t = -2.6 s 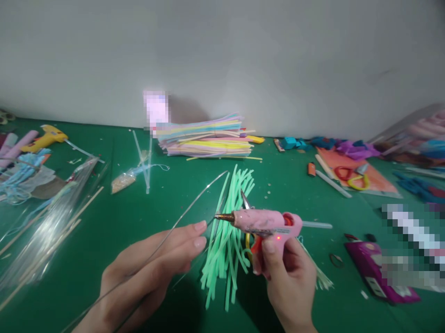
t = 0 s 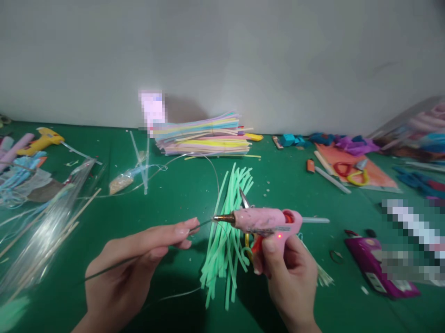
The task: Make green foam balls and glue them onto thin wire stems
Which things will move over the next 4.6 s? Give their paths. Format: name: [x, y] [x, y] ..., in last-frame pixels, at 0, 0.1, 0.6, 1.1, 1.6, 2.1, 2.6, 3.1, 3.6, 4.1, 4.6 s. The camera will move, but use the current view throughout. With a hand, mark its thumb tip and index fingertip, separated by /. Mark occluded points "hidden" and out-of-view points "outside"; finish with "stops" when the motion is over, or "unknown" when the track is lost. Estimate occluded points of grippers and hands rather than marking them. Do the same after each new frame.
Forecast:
pink hot glue gun: [268, 226] [268, 227] [270, 227] [269, 228] [269, 228] [269, 229] [270, 228] [277, 220] [302, 186] [311, 196] [311, 196]
thin wire stem with green tuft and clear loop: [132, 258] [132, 255] [132, 250] [132, 247] [132, 242] [133, 241] [132, 243] [132, 245] [109, 286] [98, 256] [99, 251]
left hand: [163, 245]/[185, 233] [162, 245]/[183, 233] [157, 244]/[177, 232] [164, 239]/[181, 232] [162, 231]/[177, 227] [161, 230]/[178, 226] [166, 233]/[180, 229] [156, 240]/[176, 235] [142, 286]/[165, 289] [133, 255]/[156, 255] [142, 246]/[159, 243]
right hand: [263, 237]/[262, 247] [262, 236]/[262, 246] [264, 239]/[264, 249] [263, 241]/[262, 251] [267, 238]/[263, 249] [267, 239]/[263, 248] [270, 238]/[262, 248] [276, 230]/[269, 242] [302, 192]/[300, 211] [263, 217]/[256, 214] [371, 263]/[332, 288]

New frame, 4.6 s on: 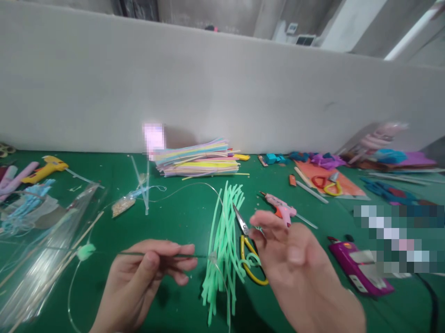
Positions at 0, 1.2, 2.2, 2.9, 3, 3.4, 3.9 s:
thin wire stem with green tuft and clear loop: [136, 253] [135, 255] hidden [151, 284] [150, 287] [154, 290] [152, 263]
right hand: [301, 243]/[286, 263] [225, 269]/[215, 273] [229, 249]/[228, 254] [233, 236]/[231, 244] [231, 235]/[230, 242] [233, 235]/[232, 242] [246, 222]/[246, 239]

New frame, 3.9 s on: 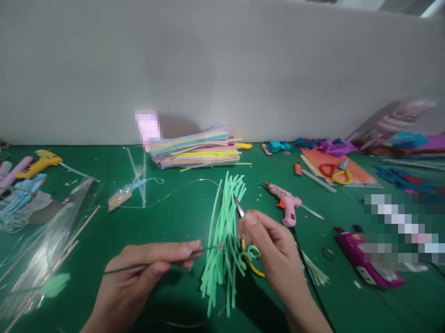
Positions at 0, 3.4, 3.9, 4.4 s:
thin wire stem with green tuft and clear loop: [132, 267] hidden [137, 281] [141, 278]
right hand: [245, 217]/[245, 234] [221, 243]/[217, 254] [223, 235]/[218, 249] [223, 238]/[220, 249]

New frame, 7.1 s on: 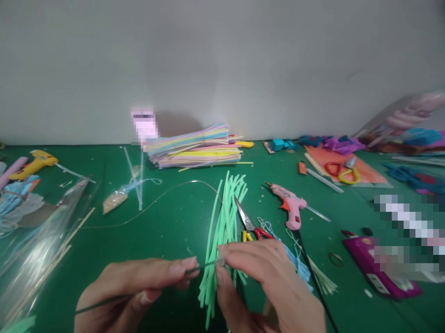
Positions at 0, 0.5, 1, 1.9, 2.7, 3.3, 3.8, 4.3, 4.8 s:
thin wire stem with green tuft and clear loop: hidden [123, 300] [121, 303] [128, 272] [117, 257] [108, 258] [107, 258] [105, 256] [87, 281]
scissors with red and yellow handles: [251, 230] [251, 230] [251, 230] [251, 230] [253, 235] [276, 235] [275, 222] [271, 209] [274, 260]
twisted green pipe cleaner: hidden hidden hidden hidden [256, 253] [297, 266] [278, 269] [254, 252] [238, 322]
right hand: [225, 269]/[222, 266] [230, 265]/[221, 265] [228, 265]/[222, 259] [222, 263]/[216, 266] [266, 253]/[259, 232] [280, 259]/[282, 214] [258, 247]/[280, 239] [269, 253]/[253, 237] [255, 274]/[251, 238]

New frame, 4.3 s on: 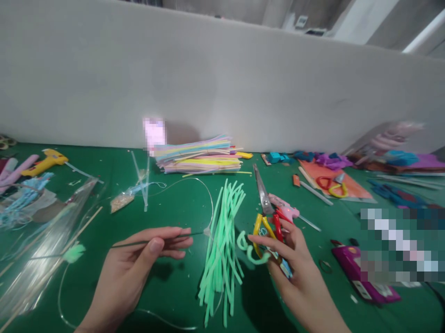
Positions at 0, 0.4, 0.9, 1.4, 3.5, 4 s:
thin wire stem with green tuft and clear loop: [132, 243] [129, 257] [118, 269] [120, 269] [132, 250] [133, 255]
scissors with red and yellow handles: [268, 215] [270, 255] hidden hidden [252, 270] [261, 242]
twisted green pipe cleaner: [253, 251] [245, 301] stops
left hand: [166, 231]/[176, 231] [157, 254]/[164, 250] [148, 269]/[162, 262] [149, 265]/[166, 259] [154, 240]/[165, 237] [169, 242]/[180, 236]
right hand: [266, 253]/[251, 239] [254, 266]/[250, 238] unknown

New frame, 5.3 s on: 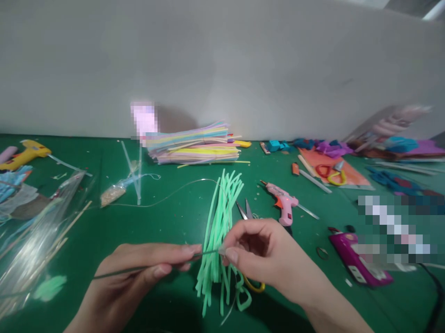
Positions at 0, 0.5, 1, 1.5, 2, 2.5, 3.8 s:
thin wire stem with green tuft and clear loop: [129, 270] [131, 270] [131, 277] [116, 265] [121, 269] [129, 266] [143, 266]
left hand: [172, 263]/[192, 255] [176, 264]/[196, 256] [172, 267]/[193, 261] [147, 264]/[161, 257] [155, 268]/[174, 263] [171, 262]/[188, 260] [185, 254]/[203, 247]
right hand: [217, 265]/[222, 259] [224, 261]/[227, 263] [235, 251]/[237, 250] [266, 220]/[282, 248] [238, 250]/[232, 250] [217, 266]/[222, 265] [233, 244]/[235, 251]

